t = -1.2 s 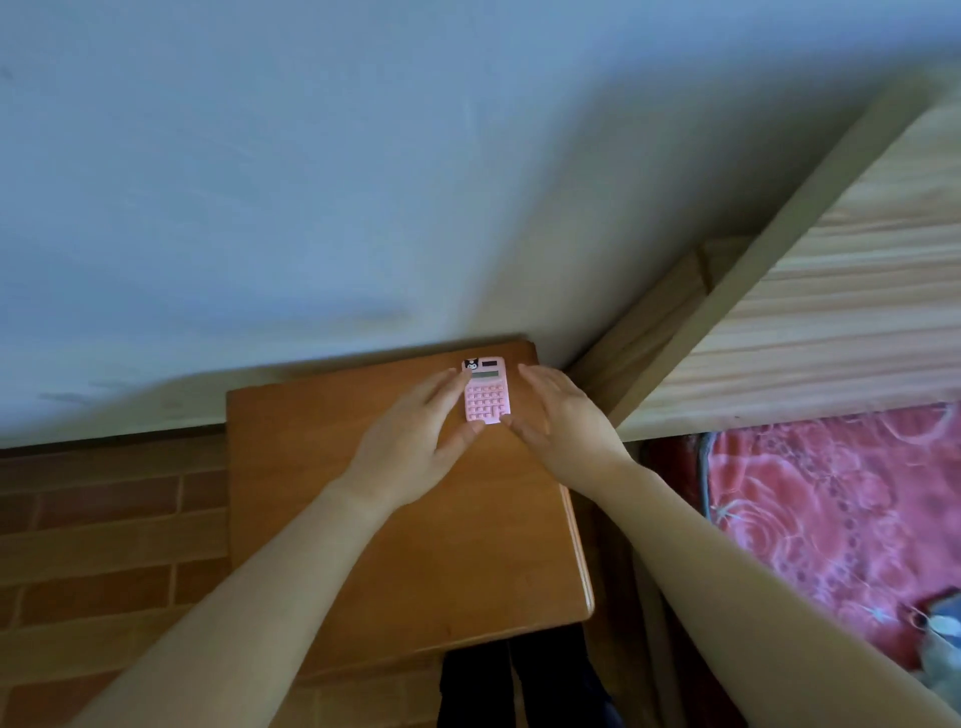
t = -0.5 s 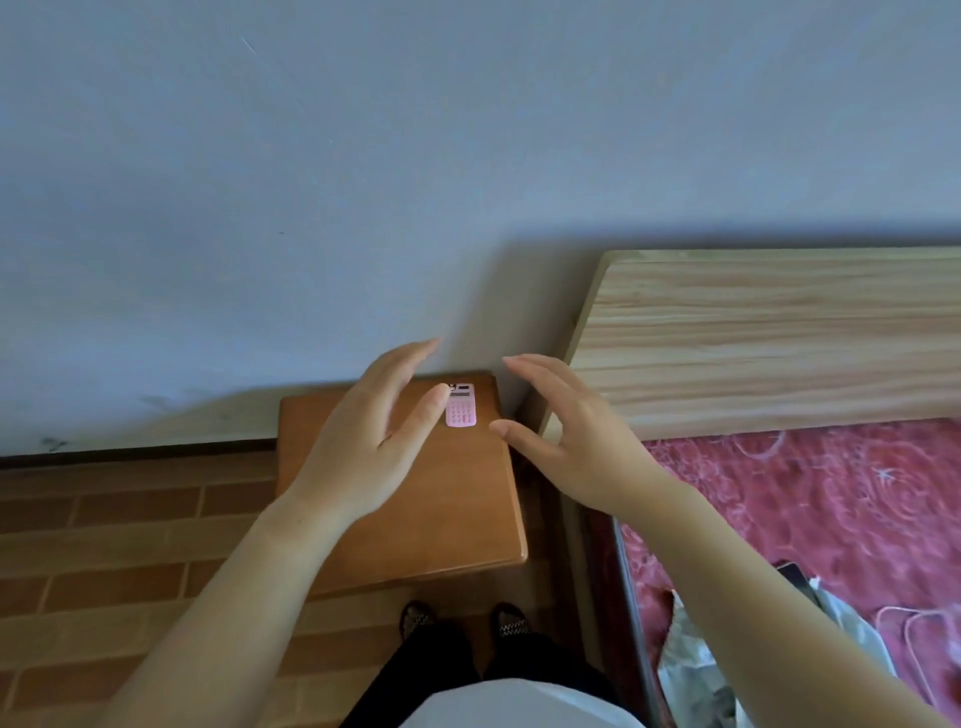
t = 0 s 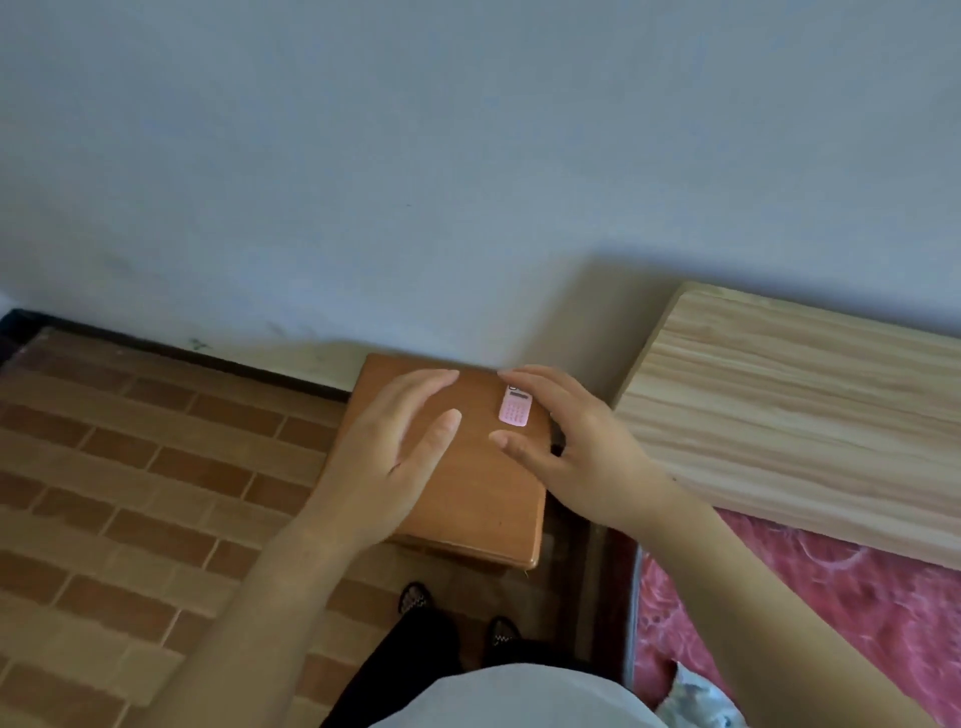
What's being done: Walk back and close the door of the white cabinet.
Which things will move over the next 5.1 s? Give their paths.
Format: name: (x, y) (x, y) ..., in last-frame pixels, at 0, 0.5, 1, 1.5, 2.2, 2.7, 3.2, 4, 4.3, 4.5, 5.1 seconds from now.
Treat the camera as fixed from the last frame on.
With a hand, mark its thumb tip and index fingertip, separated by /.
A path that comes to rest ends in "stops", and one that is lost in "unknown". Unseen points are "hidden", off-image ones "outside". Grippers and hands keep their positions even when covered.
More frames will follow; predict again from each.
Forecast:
left hand: (456, 411)/(464, 369) outside unknown
right hand: (485, 434)/(493, 372) (34, 609)/(20, 512) outside unknown

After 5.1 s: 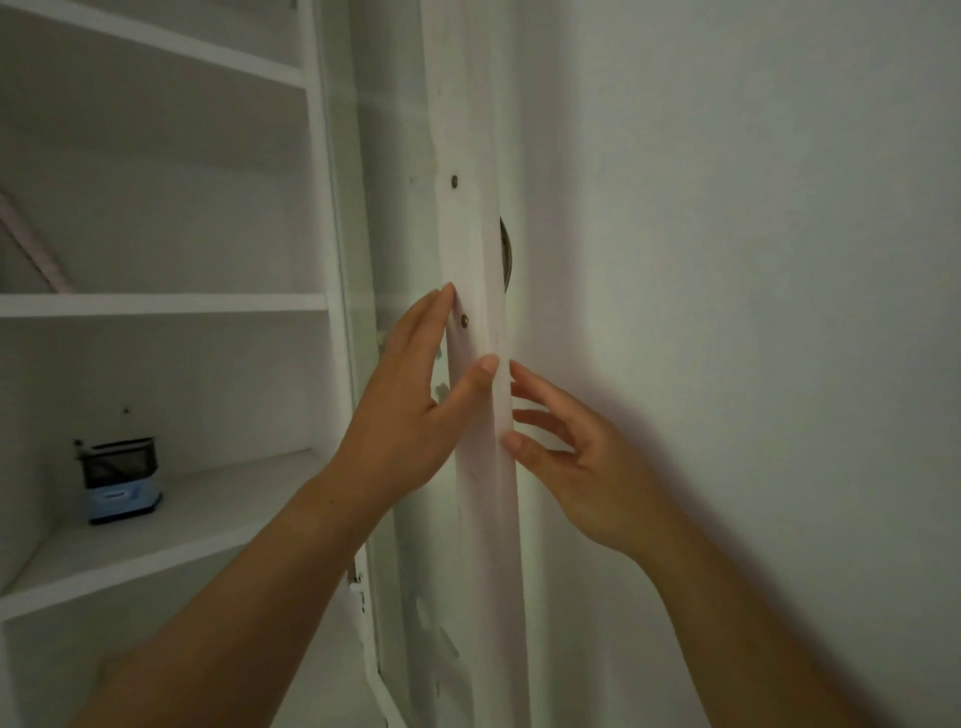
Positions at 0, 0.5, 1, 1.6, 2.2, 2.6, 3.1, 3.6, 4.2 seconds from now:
white cabinet door with glass panel: (428, 278) (414, 274) (336, 279) (249, 266) (202, 265) (217, 279) (224, 287) (228, 288) (216, 288)
left hand: (494, 353)/(452, 279) (472, 356)/(432, 285) (237, 386)/(238, 293) outside outside outside outside outside outside
right hand: (506, 430)/(507, 360) (475, 444)/(468, 375) (239, 494)/(268, 396) outside/(6, 415) (9, 469)/(56, 359) (24, 465)/(48, 361) (69, 462)/(60, 369) (71, 465)/(64, 370) (72, 460)/(75, 367)

